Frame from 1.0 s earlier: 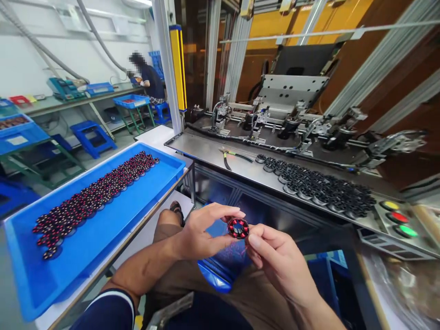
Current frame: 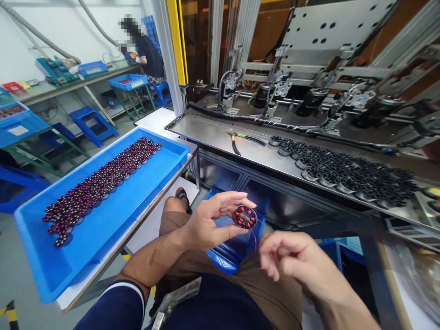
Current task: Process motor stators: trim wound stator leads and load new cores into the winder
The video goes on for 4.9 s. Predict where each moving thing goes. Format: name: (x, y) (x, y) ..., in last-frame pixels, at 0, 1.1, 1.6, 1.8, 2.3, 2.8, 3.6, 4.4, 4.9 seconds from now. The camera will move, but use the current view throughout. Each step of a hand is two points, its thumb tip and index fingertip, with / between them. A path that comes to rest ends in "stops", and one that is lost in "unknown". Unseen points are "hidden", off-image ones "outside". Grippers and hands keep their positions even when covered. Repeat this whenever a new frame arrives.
red-wire wound stator: (245, 217) (250, 233) (245, 231) (247, 239) (243, 234) (238, 224) (239, 231) (245, 232) (248, 236)
left hand: (250, 237)/(249, 194) (255, 254)/(255, 212) (255, 242)/(255, 219) (253, 243)/(256, 225) (245, 240)/(252, 223) (246, 237)/(245, 212) (242, 243)/(250, 220) (248, 244)/(256, 218) (250, 250)/(260, 224)
right hand: (267, 261)/(259, 256) (262, 236)/(265, 248) (262, 240)/(262, 243) (262, 234)/(259, 241) (262, 227)/(258, 234) (257, 228)/(254, 239) (258, 238)/(256, 233) (262, 249)/(259, 254) (261, 242)/(265, 237)

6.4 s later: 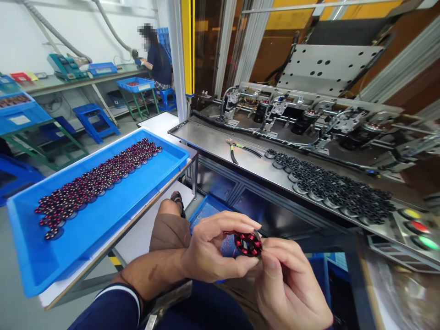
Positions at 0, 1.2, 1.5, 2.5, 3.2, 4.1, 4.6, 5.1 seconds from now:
red-wire wound stator: (248, 244) (251, 234) (255, 242) (249, 241) (252, 245) (251, 237) (250, 233) (247, 241)
left hand: (260, 260)/(258, 231) (237, 247)/(235, 217) (253, 252)/(251, 238) (257, 264)/(255, 230) (246, 237)/(257, 245) (251, 261)/(246, 227) (240, 244)/(255, 231) (242, 234)/(255, 250)
right hand: (263, 247)/(258, 251) (268, 231)/(262, 242) (272, 242)/(267, 249) (255, 229)/(249, 242) (266, 246)/(259, 249) (271, 242)/(265, 247) unknown

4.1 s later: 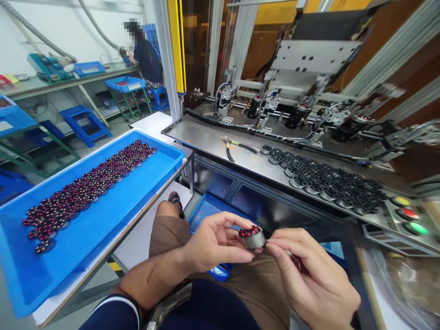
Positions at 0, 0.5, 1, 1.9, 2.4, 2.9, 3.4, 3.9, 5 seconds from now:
red-wire wound stator: (252, 237) (250, 234) (247, 242) (252, 248) (255, 236) (248, 217) (251, 229) (251, 232) (244, 250)
left hand: (252, 263)/(246, 227) (241, 247)/(255, 231) (242, 236)/(256, 251) (233, 217)/(252, 224) (259, 260)/(248, 215) (252, 235)/(247, 207) (249, 248)/(252, 215) (258, 248)/(257, 218) (239, 253)/(259, 244)

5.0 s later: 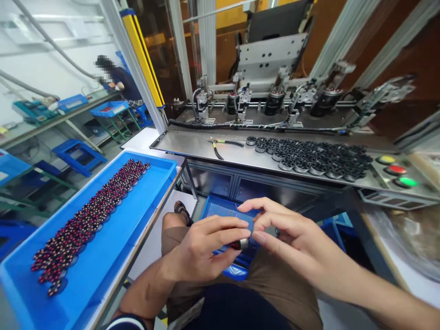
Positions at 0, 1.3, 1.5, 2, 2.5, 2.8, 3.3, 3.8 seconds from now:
red-wire wound stator: (240, 243) (189, 204) (192, 208) (218, 215) (223, 220) (222, 221) (218, 223) (222, 228)
green and black wire cutters: (219, 145) (215, 145) (219, 142) (257, 251) (250, 255) (253, 252) (246, 253) (248, 252)
left hand: (238, 247)/(251, 234) (192, 203)/(194, 196) (193, 204)/(195, 198) (226, 224)/(222, 204) (233, 230)/(227, 209) (232, 231)/(228, 209) (223, 227)/(221, 213) (228, 233)/(227, 219)
right hand: (252, 227)/(255, 242) (209, 151)/(218, 148) (215, 142)/(224, 146) (248, 266)/(244, 234) (247, 266)/(241, 235) (252, 261)/(244, 232) (245, 258)/(233, 232) (248, 256)/(237, 228)

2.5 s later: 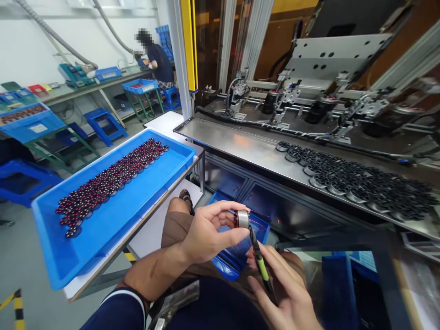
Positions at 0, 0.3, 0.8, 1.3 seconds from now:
left hand: (252, 233)/(247, 209) (250, 233)/(249, 209) (241, 227)/(242, 212) (244, 234)/(247, 220)
right hand: (253, 271)/(257, 240) (259, 268)/(260, 238) (253, 263)/(249, 234) (256, 262)/(253, 232)

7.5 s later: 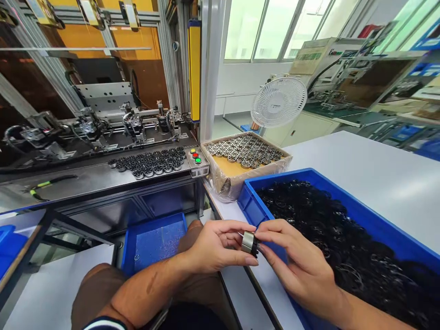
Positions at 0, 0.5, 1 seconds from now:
left hand: (259, 270)/(255, 231) (252, 271)/(245, 231) (252, 273)/(246, 234)
right hand: (265, 238)/(255, 238) (261, 248)/(249, 240) (272, 263)/(251, 249)

